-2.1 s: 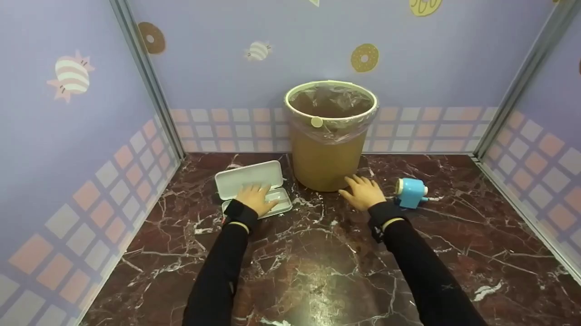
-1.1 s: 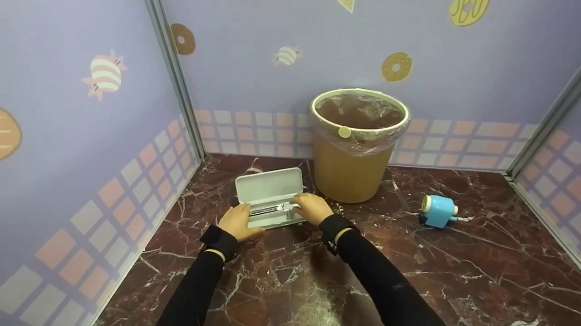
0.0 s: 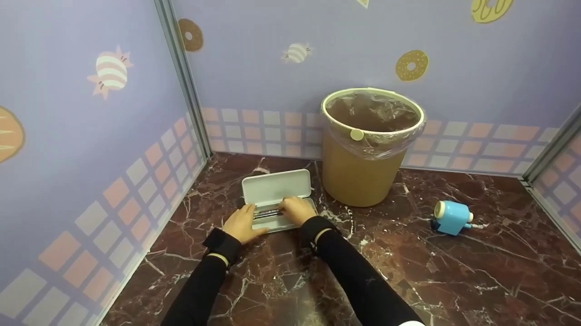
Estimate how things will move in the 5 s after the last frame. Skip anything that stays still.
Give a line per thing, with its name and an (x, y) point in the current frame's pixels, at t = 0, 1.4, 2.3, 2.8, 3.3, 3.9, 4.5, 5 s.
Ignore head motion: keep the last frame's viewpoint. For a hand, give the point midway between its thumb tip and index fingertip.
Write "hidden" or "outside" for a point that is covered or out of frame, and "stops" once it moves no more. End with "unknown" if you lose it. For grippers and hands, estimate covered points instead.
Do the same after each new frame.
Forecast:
dark purple pencil: hidden hidden (275, 209) (289, 203) (299, 197) (320, 195) (328, 200) (337, 210)
left hand: (258, 213) (258, 213) (258, 213) (264, 209) (291, 199) (319, 203) (326, 208) (324, 213)
right hand: (279, 209) (288, 207) (294, 205) (298, 203) (306, 203) (321, 208) (327, 214) (341, 212)

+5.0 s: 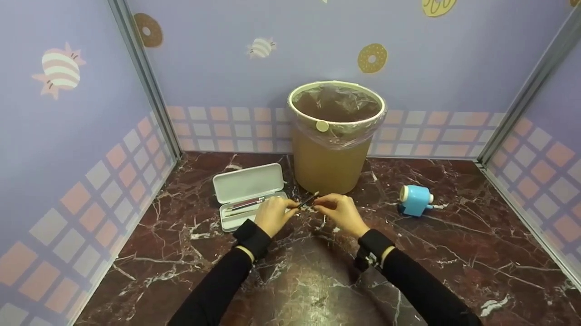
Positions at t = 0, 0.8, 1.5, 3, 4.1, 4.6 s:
dark purple pencil: (308, 200) (309, 207) (310, 209) (309, 213) (307, 216) (311, 226)
blue hand-crank pencil sharpener: (415, 200) (415, 200) (415, 200) (414, 199) (398, 209) (363, 231)
left hand: (295, 204) (291, 209) (296, 207) (295, 212) (292, 215) (294, 223)
right hand: (312, 202) (317, 207) (319, 208) (415, 188) (402, 205) (367, 225)

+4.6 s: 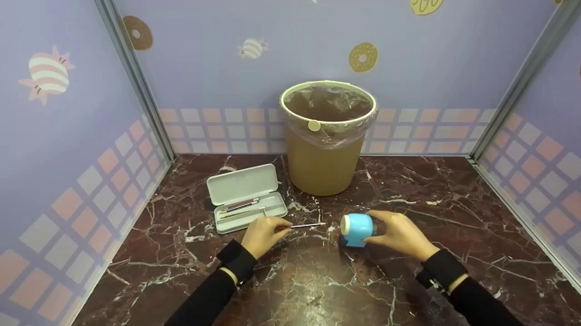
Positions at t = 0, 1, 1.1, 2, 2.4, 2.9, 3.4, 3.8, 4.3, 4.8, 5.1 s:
dark purple pencil: (305, 225) (309, 236) (310, 236) (314, 236) (315, 236) (315, 236) (316, 236) (318, 236) stops
blue hand-crank pencil sharpener: (357, 229) (343, 240) stops
left hand: (288, 223) (293, 232) (294, 232) (299, 233) (300, 233) (301, 232) (302, 232) (304, 233) (309, 232) stops
right hand: (361, 224) (348, 234) stops

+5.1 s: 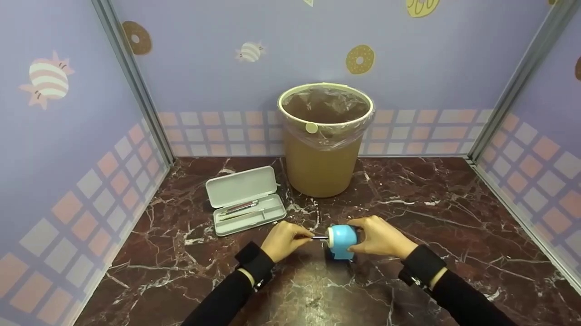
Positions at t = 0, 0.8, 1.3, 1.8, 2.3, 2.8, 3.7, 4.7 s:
left hand: (309, 234) (310, 235) (333, 232) (335, 236) (330, 240) stops
right hand: (343, 236) (343, 236) (341, 234) (333, 233) (333, 234) (341, 235) (353, 240) (351, 224)

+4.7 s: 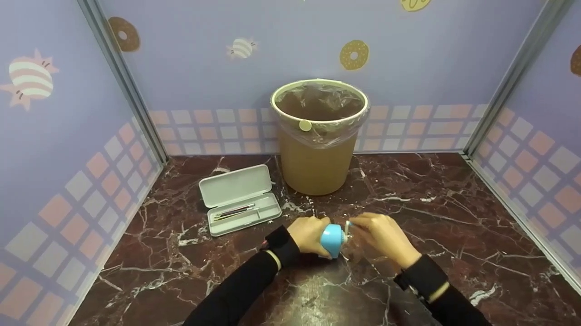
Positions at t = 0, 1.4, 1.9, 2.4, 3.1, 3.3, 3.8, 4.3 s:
right hand: (346, 222) (342, 218) (341, 227) (342, 246) (344, 254) (344, 253) (347, 250) (349, 234)

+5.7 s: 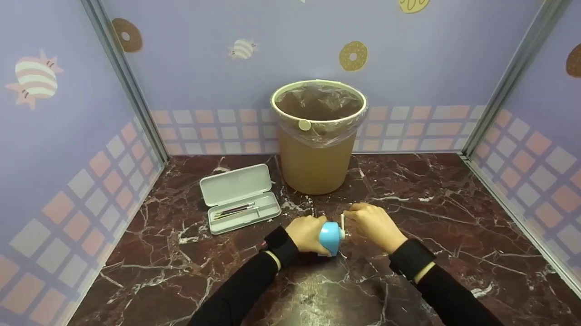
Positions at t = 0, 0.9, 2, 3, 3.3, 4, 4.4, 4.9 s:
right hand: (343, 214) (341, 225) (341, 250) (346, 248) (347, 238) (345, 221) (344, 215) (343, 217)

